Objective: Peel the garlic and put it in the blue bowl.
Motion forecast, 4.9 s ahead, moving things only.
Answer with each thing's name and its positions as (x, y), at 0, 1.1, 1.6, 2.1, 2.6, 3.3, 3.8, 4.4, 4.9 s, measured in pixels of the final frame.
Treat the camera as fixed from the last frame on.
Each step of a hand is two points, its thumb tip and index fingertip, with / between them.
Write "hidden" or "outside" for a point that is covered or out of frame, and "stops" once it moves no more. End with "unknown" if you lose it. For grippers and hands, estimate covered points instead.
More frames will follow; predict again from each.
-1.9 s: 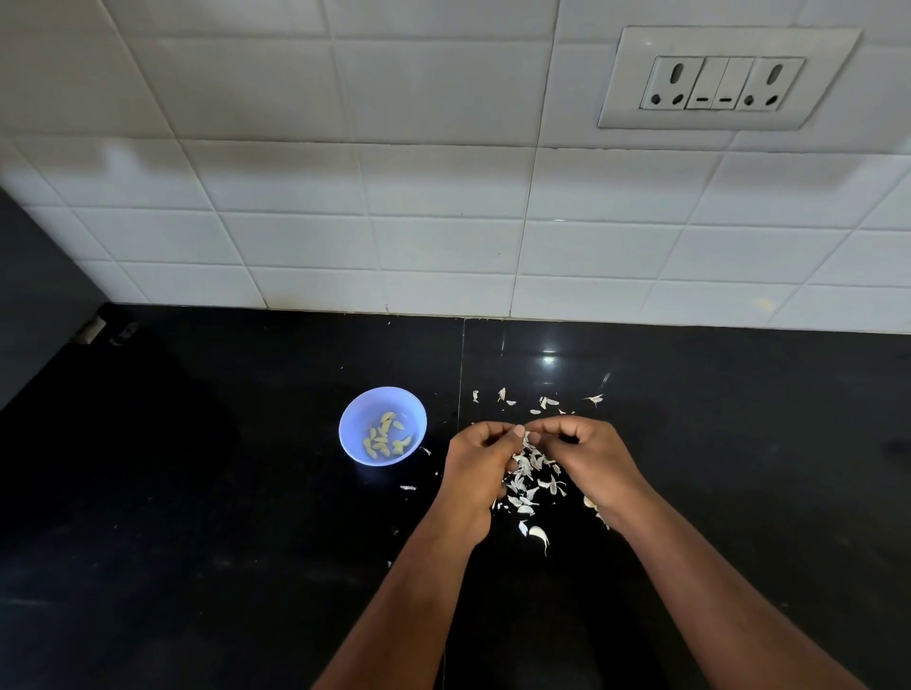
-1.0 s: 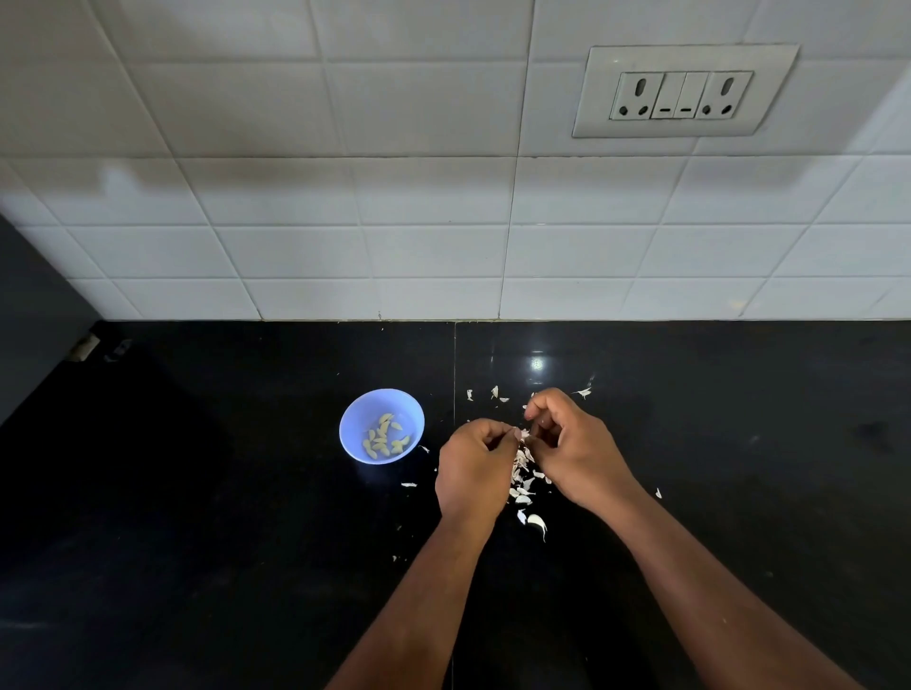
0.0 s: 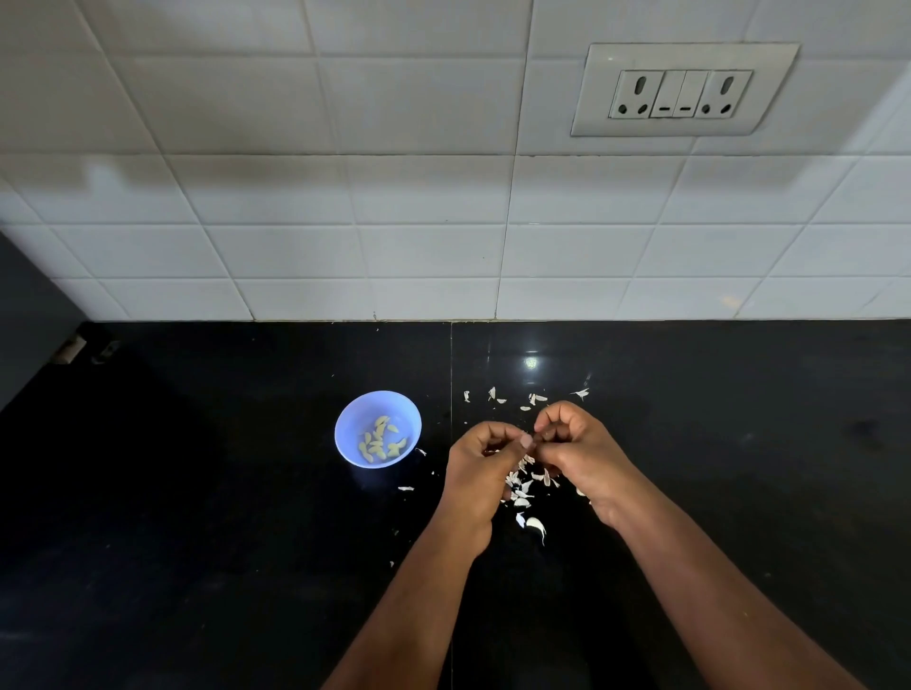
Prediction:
small garlic clove: (531, 445) (523, 441) (492, 429) (375, 406) hidden hidden hidden hidden hidden
curved garlic clove: (537, 525) (537, 525) (537, 525) (537, 525) (537, 525) (505, 459) (516, 441) (510, 451) (524, 440)
left hand: (528, 441)/(526, 442) (518, 436)/(517, 443) (488, 424)/(484, 424) (371, 413)/(373, 405) (345, 434)/(357, 426) (502, 458)/(508, 455) (515, 443)/(531, 457) (507, 444)/(523, 448) (513, 451)/(520, 445)
right hand: (529, 451)/(534, 434) (528, 451)/(532, 439) (532, 429)/(526, 423) (523, 516)/(534, 506) (531, 503)/(527, 514) (520, 489)/(509, 471) (519, 450)/(520, 429) (514, 444)/(509, 421) (538, 437)/(533, 399)

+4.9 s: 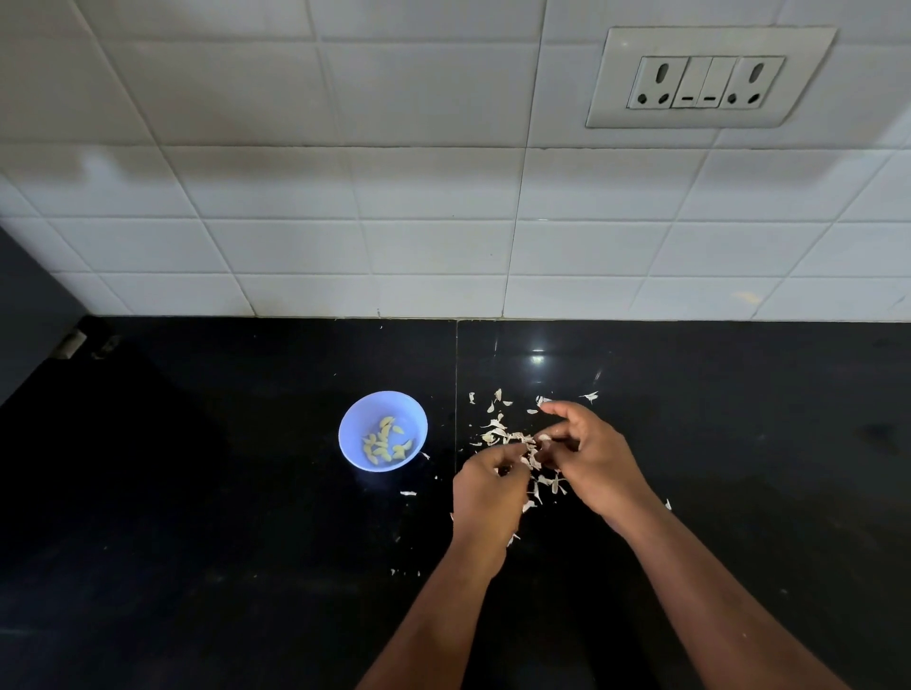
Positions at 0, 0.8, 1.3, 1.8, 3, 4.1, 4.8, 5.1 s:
curved garlic clove: (531, 447) (513, 433) (499, 431) (514, 437) (531, 443) (528, 436) (491, 435) (499, 439)
left hand: (519, 457)/(527, 451) (509, 430)/(512, 435) (498, 433)/(504, 438) (515, 439)/(520, 439) (528, 437)/(526, 444) (520, 434)/(528, 442) (488, 431)/(484, 422) (500, 437)/(498, 429)
right hand: (546, 444)/(541, 404) (536, 428)/(537, 434) (554, 440)/(549, 445) (547, 443)/(547, 452) (533, 444)/(530, 444) (535, 439)/(531, 437) (570, 427)/(557, 429) (571, 419)/(561, 425)

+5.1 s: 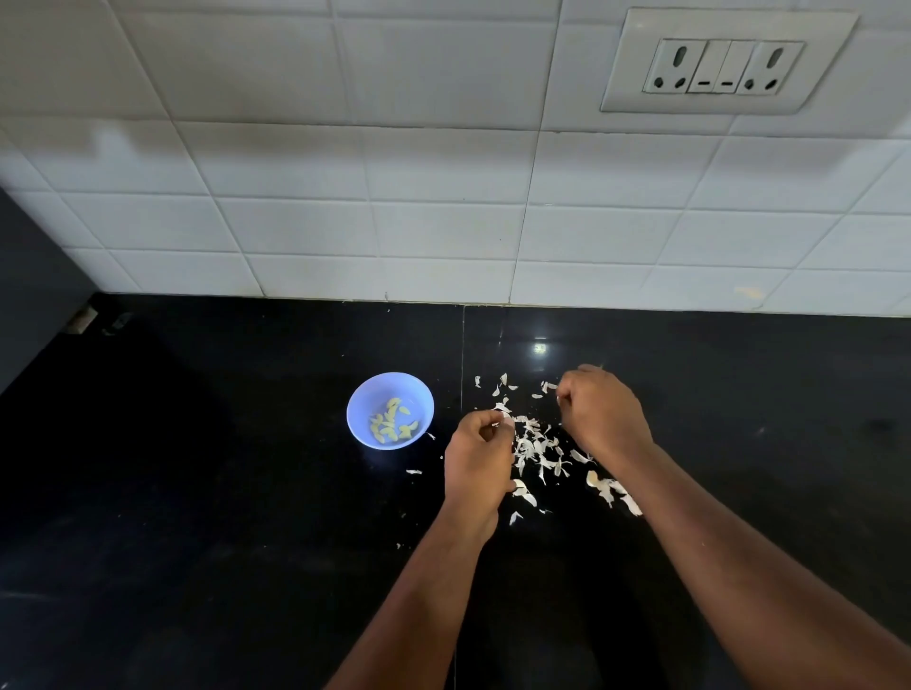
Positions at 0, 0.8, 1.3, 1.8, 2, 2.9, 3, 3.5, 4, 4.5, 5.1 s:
curved garlic clove: (505, 420) (546, 424) (512, 418) (545, 423) (536, 427) (522, 418) (522, 418) (528, 416) (511, 412) (519, 416) (516, 419)
left hand: (506, 419)/(504, 411) (540, 420)/(545, 430) (509, 414)/(519, 433) (540, 417)/(542, 429) (532, 426)/(537, 436) (520, 418)/(525, 425) (520, 415)/(526, 426) (525, 415)/(533, 429) (508, 410)/(516, 423) (514, 412)/(528, 429) (507, 418)/(523, 429)
right hand: (576, 404)/(565, 409) (552, 428)/(545, 420) (553, 429)/(544, 420) (551, 432)/(539, 424) (545, 432)/(536, 425) (551, 411)/(554, 419) (545, 419)/(538, 402) (531, 421)/(536, 424) (555, 407)/(563, 429) (525, 421)/(520, 421) (521, 422)/(513, 420)

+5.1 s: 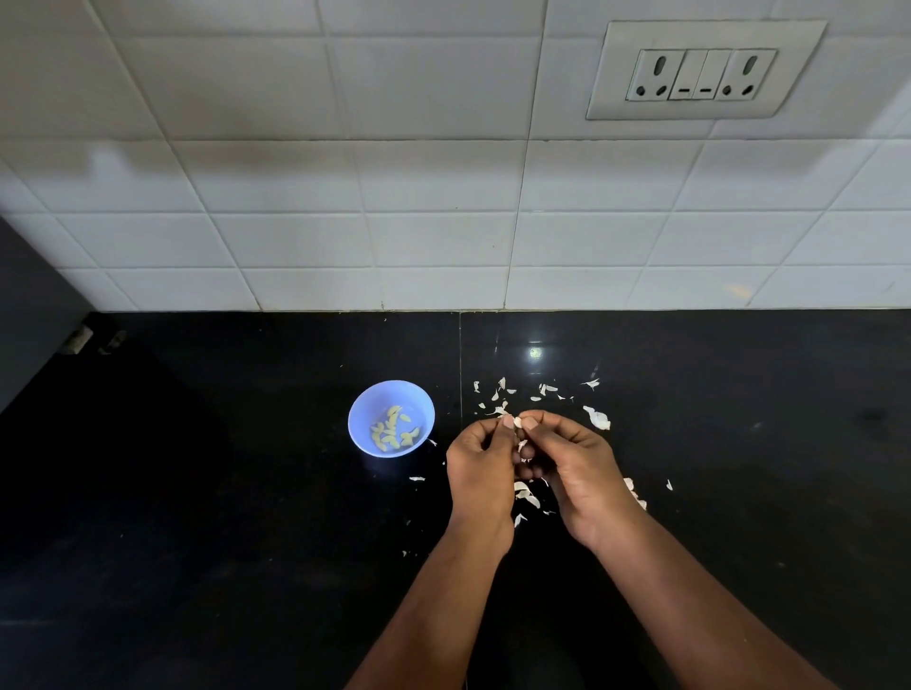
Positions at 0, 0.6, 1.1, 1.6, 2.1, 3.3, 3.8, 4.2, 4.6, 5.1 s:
curved garlic clove: (517, 421) (518, 418) (514, 409) (526, 414) (530, 416) (541, 419) (533, 423) (534, 423) (542, 425) (532, 426)
left hand: (508, 421)/(524, 431) (516, 424)/(520, 414) (508, 415)/(511, 408) (523, 423)/(524, 414) (520, 427)/(526, 421) (518, 423)/(521, 414) (529, 432)/(529, 429) (498, 428)/(510, 419) (517, 429)/(507, 459) (527, 420)/(540, 446)
right hand: (522, 425)/(515, 422) (529, 420)/(522, 422) (547, 421)/(540, 425) (534, 419)/(519, 420) (534, 415)/(528, 412) (545, 421)/(534, 413) (535, 430)/(523, 420) (539, 432)/(533, 420) (544, 429)/(546, 424) (547, 428)/(540, 422)

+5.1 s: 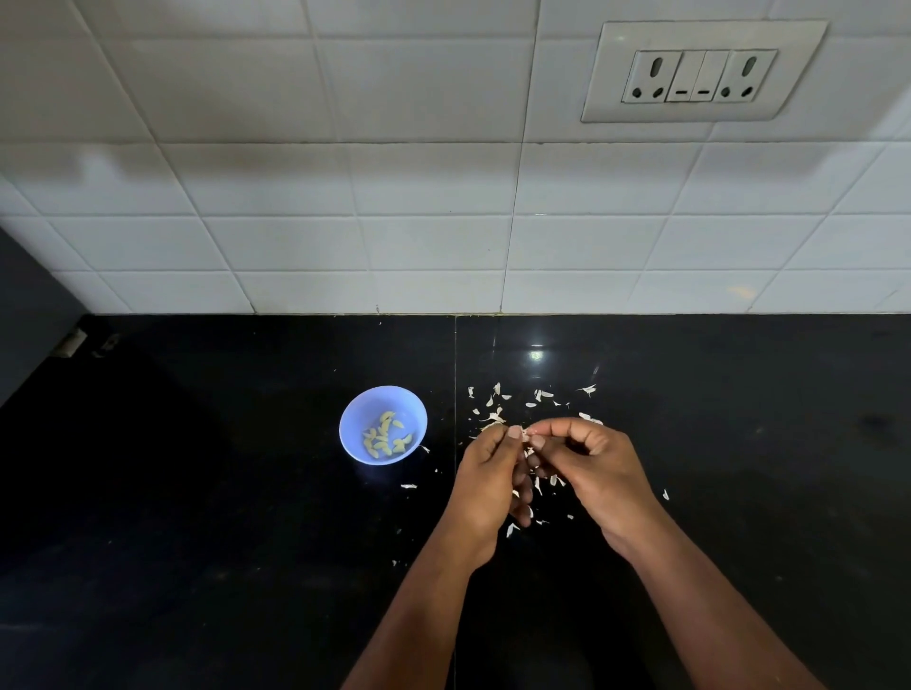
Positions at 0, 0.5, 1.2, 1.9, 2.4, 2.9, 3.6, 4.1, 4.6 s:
curved garlic clove: (524, 435) (508, 423) (529, 422) (517, 409) (523, 414) (526, 418) (528, 425) (537, 417) (537, 428)
left hand: (519, 429)/(532, 455) (507, 419)/(516, 450) (520, 416)/(527, 446) (506, 404)/(524, 433) (516, 412)/(534, 432) (517, 415)/(530, 430) (517, 423)/(529, 434) (514, 432)/(526, 453) (529, 430)/(531, 432)

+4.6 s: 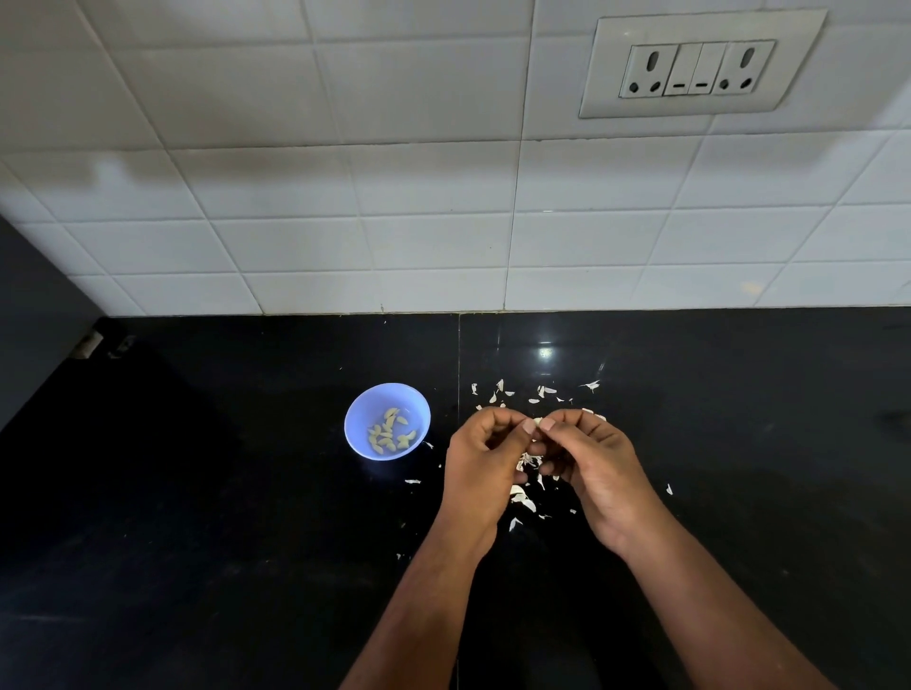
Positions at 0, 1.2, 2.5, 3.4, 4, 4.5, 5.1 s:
tapered garlic clove: hidden (480, 488) (503, 435) (501, 469) (482, 432) (528, 419) (523, 428)
left hand: (529, 424)/(530, 426) (423, 406)/(419, 406) (498, 434)/(517, 449) (496, 463)/(498, 467) (481, 430)/(481, 425) (528, 419)/(533, 427) (522, 434)/(531, 439)
right hand: (542, 423)/(538, 426) (472, 461)/(491, 463) (508, 436)/(493, 436) (544, 422)/(541, 421) (551, 414)/(541, 417) (535, 424)/(534, 413) (529, 434)/(523, 422)

